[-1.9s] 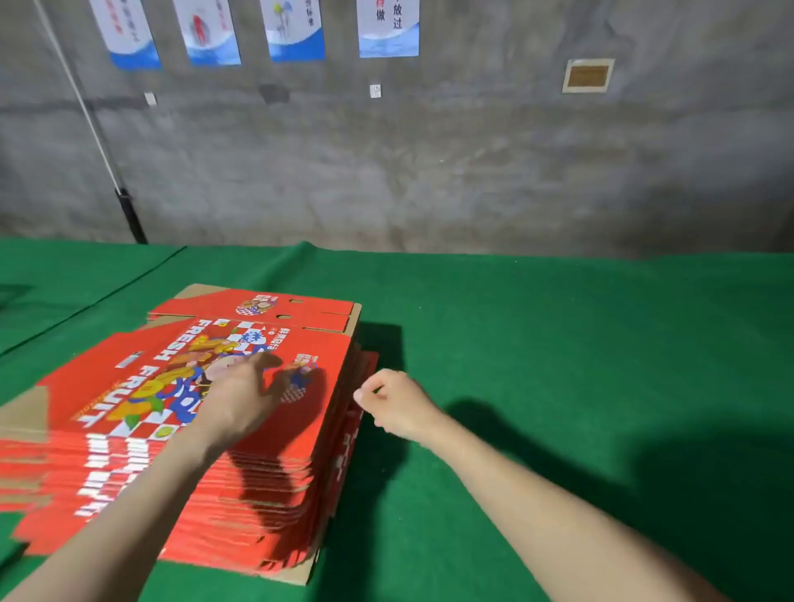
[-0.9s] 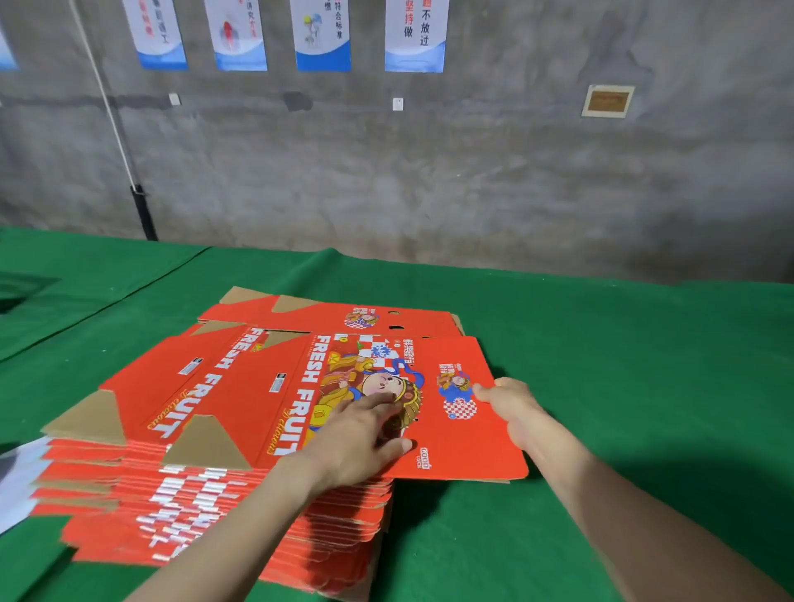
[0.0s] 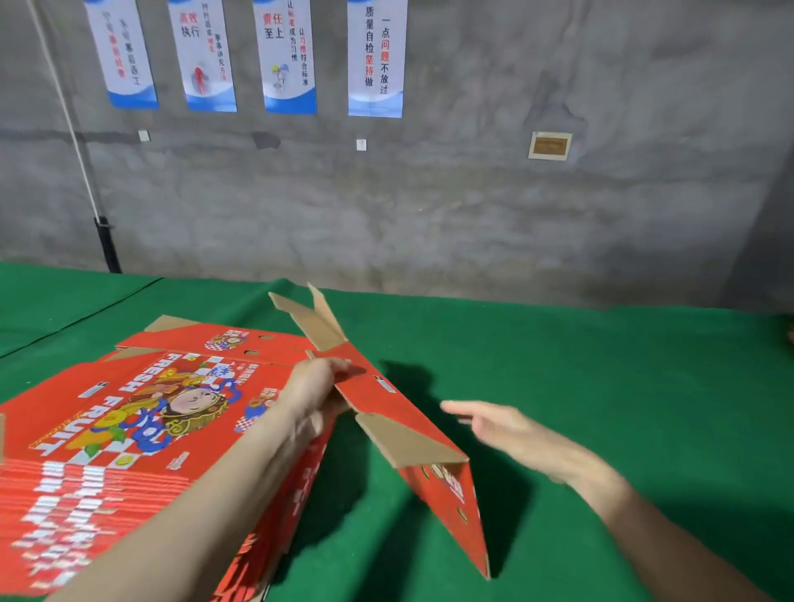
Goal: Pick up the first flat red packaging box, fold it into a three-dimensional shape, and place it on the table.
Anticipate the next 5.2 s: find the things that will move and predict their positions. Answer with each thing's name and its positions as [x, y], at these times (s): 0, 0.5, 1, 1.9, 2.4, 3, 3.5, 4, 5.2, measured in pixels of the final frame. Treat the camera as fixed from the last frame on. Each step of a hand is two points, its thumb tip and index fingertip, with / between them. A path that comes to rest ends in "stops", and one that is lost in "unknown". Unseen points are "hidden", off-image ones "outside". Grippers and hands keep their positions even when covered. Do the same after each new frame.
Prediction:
red fruit packaging box: [403, 428] [490, 403] [496, 401] [476, 433] [500, 430] [506, 431] [502, 447] [501, 444] [495, 443]
left hand: [351, 372]/[367, 370] [386, 337]/[401, 347] [361, 319]/[349, 316] [366, 353]/[367, 345] [398, 351]/[397, 325] [421, 351]/[427, 382] [389, 357]/[405, 351] [397, 390]/[407, 361] [417, 356]/[423, 348]
right hand: [455, 417]/[439, 400] [572, 370]/[576, 372] [616, 349]/[615, 344] [515, 356]/[529, 381] [558, 335]/[550, 351] [579, 333]/[571, 364] [581, 366]/[613, 403] [567, 404]/[572, 357] [556, 353]/[536, 342]

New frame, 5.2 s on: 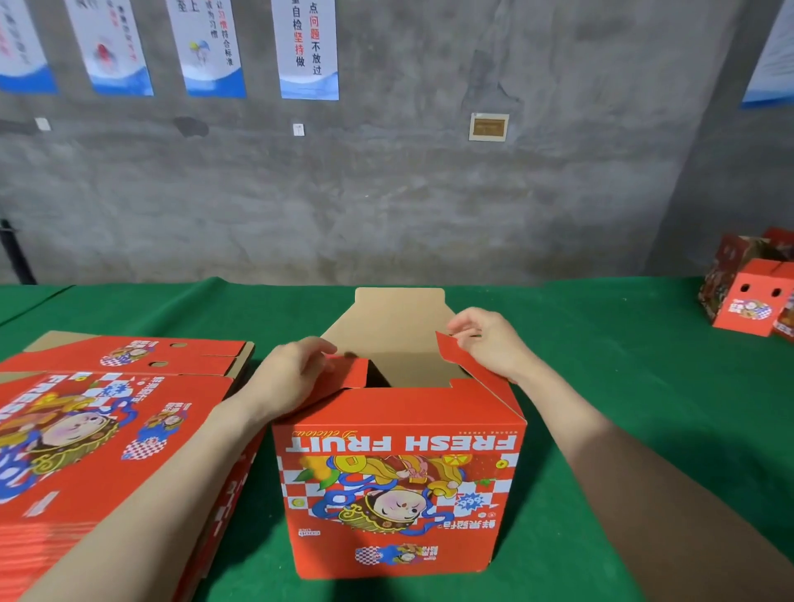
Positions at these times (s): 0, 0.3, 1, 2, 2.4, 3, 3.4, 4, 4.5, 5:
red fruit packaging box: [397, 441] [399, 439] [398, 455] [399, 450] [387, 435] [382, 392] [397, 382] [416, 412] [477, 404] [554, 368]
left hand: [323, 354]/[332, 345] [330, 375]/[357, 351] [369, 379]/[339, 339] [350, 363]/[312, 337] [321, 359]/[291, 389] [291, 380]/[290, 385] [354, 410]/[355, 398] [421, 380]/[406, 365] [435, 391]/[450, 349] [516, 378]/[546, 341]
right hand: [468, 338]/[449, 328] [455, 366]/[466, 332] [432, 379]/[436, 346] [455, 348]/[468, 324] [481, 358]/[461, 411] [473, 388]/[462, 368] [439, 428]/[464, 400] [426, 495]/[427, 463] [454, 537]/[460, 485] [533, 431]/[538, 392]

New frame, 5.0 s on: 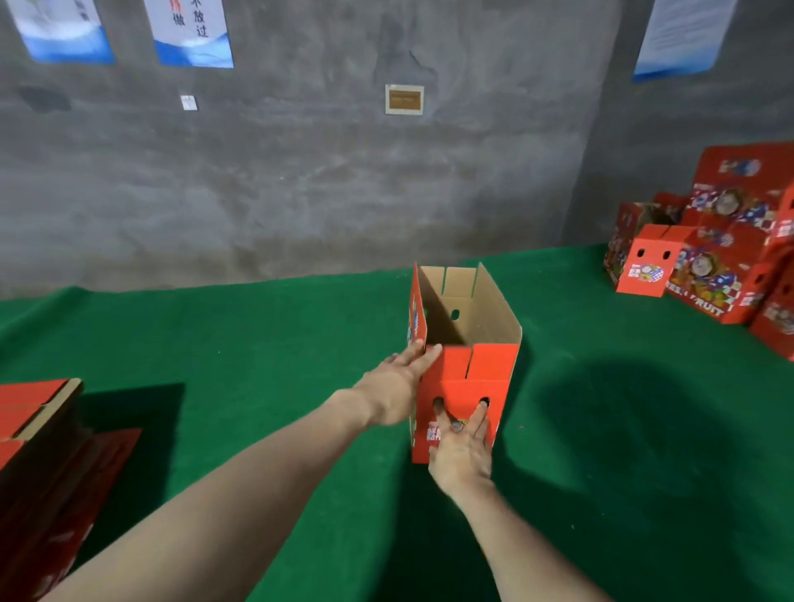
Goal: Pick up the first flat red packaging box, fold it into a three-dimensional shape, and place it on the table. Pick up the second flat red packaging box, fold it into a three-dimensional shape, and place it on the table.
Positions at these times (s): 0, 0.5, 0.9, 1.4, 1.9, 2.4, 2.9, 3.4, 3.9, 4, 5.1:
red fruit packaging box: [462, 360] [485, 325] [488, 316] stops
red fruit packaging box: [22, 416] [22, 416] [22, 416] [22, 416] outside outside [31, 601] [211, 525] [176, 476] [181, 471] [243, 491]
left hand: [403, 390]/[435, 342] [347, 387]/[355, 373] [277, 403]/[282, 390] outside outside outside outside [19, 464]/[40, 462] [131, 394]/[145, 392] [149, 390]/[162, 387] [97, 407]/[132, 396]
right hand: [434, 441]/[439, 396] [480, 381]/[495, 341] [419, 378]/[438, 351] outside outside/[34, 487] [129, 502]/[149, 493] [262, 483]/[255, 490] [315, 445]/[337, 432] [196, 395]/[201, 364] [209, 445]/[226, 393] [349, 382]/[347, 396]

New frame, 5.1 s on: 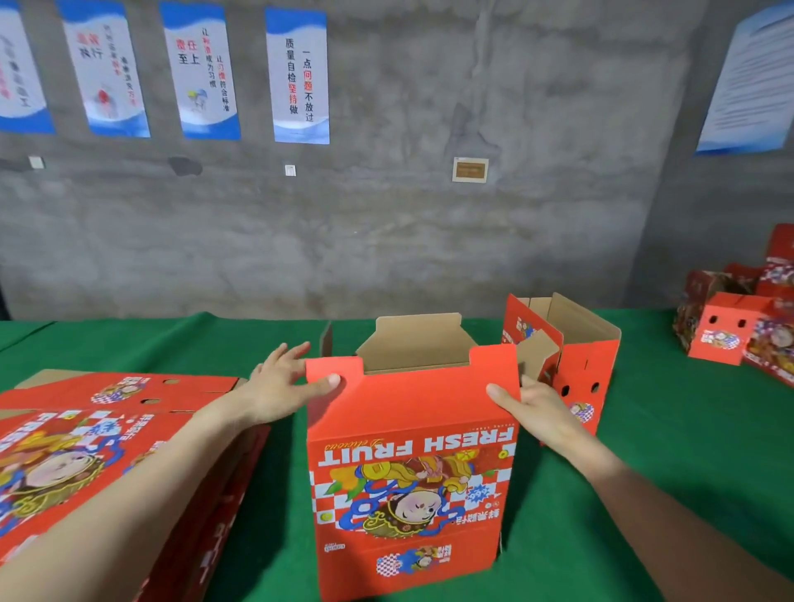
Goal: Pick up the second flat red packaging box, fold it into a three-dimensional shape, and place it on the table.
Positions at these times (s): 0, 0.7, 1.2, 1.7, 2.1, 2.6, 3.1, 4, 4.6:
red fruit packaging box: [413, 453] [406, 421] [400, 436] [388, 457] [389, 455] [390, 454] [388, 470] stops
left hand: [345, 377]/[339, 380] [323, 347]/[307, 387] [325, 367]/[314, 373] [319, 406]/[309, 392] [318, 403]/[312, 381] [337, 377]/[341, 376] [330, 400]/[332, 372] [359, 417]/[342, 368] [342, 394]/[317, 366]
right hand: [486, 386]/[480, 398] [482, 369]/[486, 384] [476, 398]/[485, 390] [448, 417]/[444, 352] [445, 378]/[427, 359] [443, 391]/[438, 376] [453, 375]/[438, 353] [420, 422]/[422, 372] [451, 395]/[460, 362]

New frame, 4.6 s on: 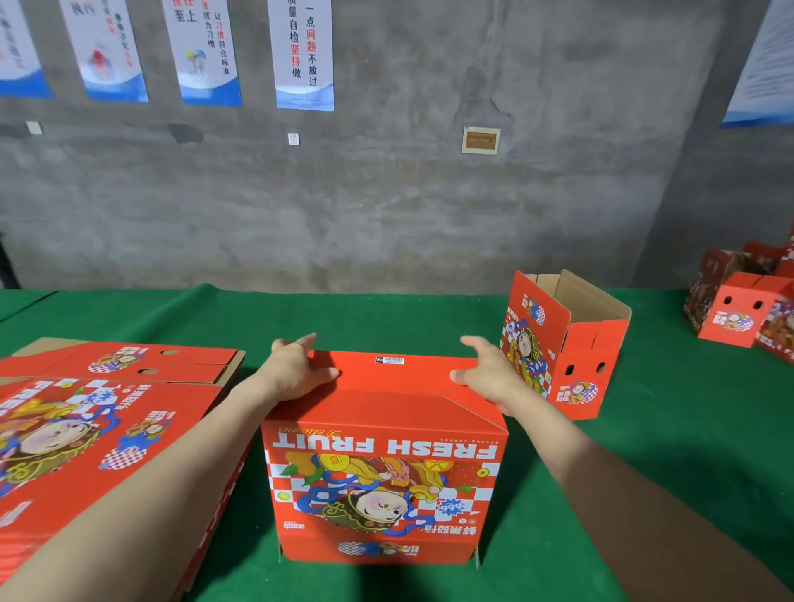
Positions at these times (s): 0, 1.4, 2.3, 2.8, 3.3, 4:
red fruit packaging box: [382, 449] [402, 351] [404, 409] [432, 414] [506, 381] [538, 338]
left hand: [337, 370]/[312, 340] [345, 377]/[368, 397] [361, 411]/[381, 427] [410, 392]/[392, 357] [456, 368]/[474, 354] [521, 347]/[534, 315]
right hand: [450, 372]/[460, 339] [404, 458]/[411, 366] [427, 463]/[407, 410] [442, 504]/[415, 459] [508, 461]/[480, 417] [539, 408]/[524, 369]

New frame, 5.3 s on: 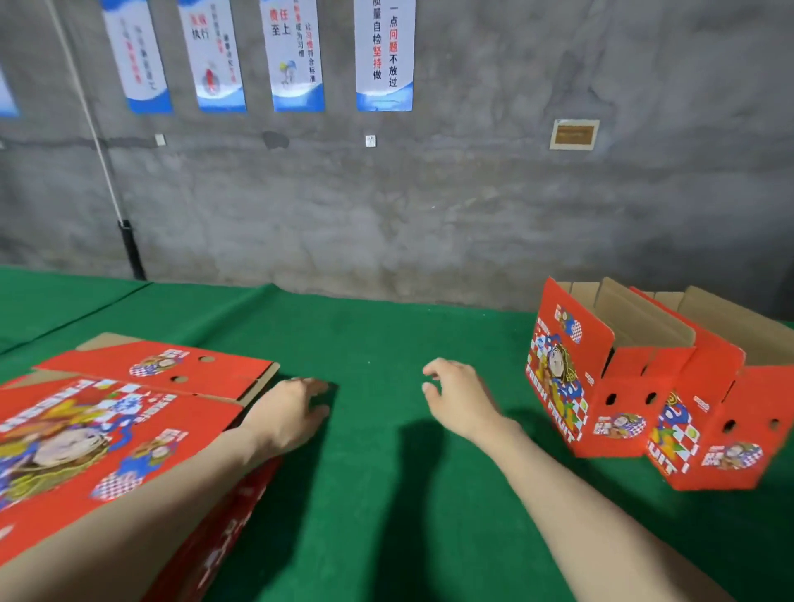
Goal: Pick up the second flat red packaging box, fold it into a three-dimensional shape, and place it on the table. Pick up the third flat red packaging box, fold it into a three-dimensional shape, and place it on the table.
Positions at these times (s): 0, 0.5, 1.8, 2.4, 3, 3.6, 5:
red fruit packaging box: [93, 441] outside [307, 539] [381, 431] [414, 491] [420, 562] [417, 564]
left hand: [323, 405]/[324, 385] [89, 493]/[94, 451] [232, 445]/[240, 444] [363, 367]/[375, 363] [343, 376]/[304, 383] [330, 435]/[348, 434] [310, 435]/[331, 408]
right hand: [425, 381]/[424, 369] [128, 494]/[155, 464] [442, 576]/[446, 575] [546, 474]/[531, 456] [491, 422]/[497, 417] [547, 406]/[550, 429] [561, 472]/[593, 461]

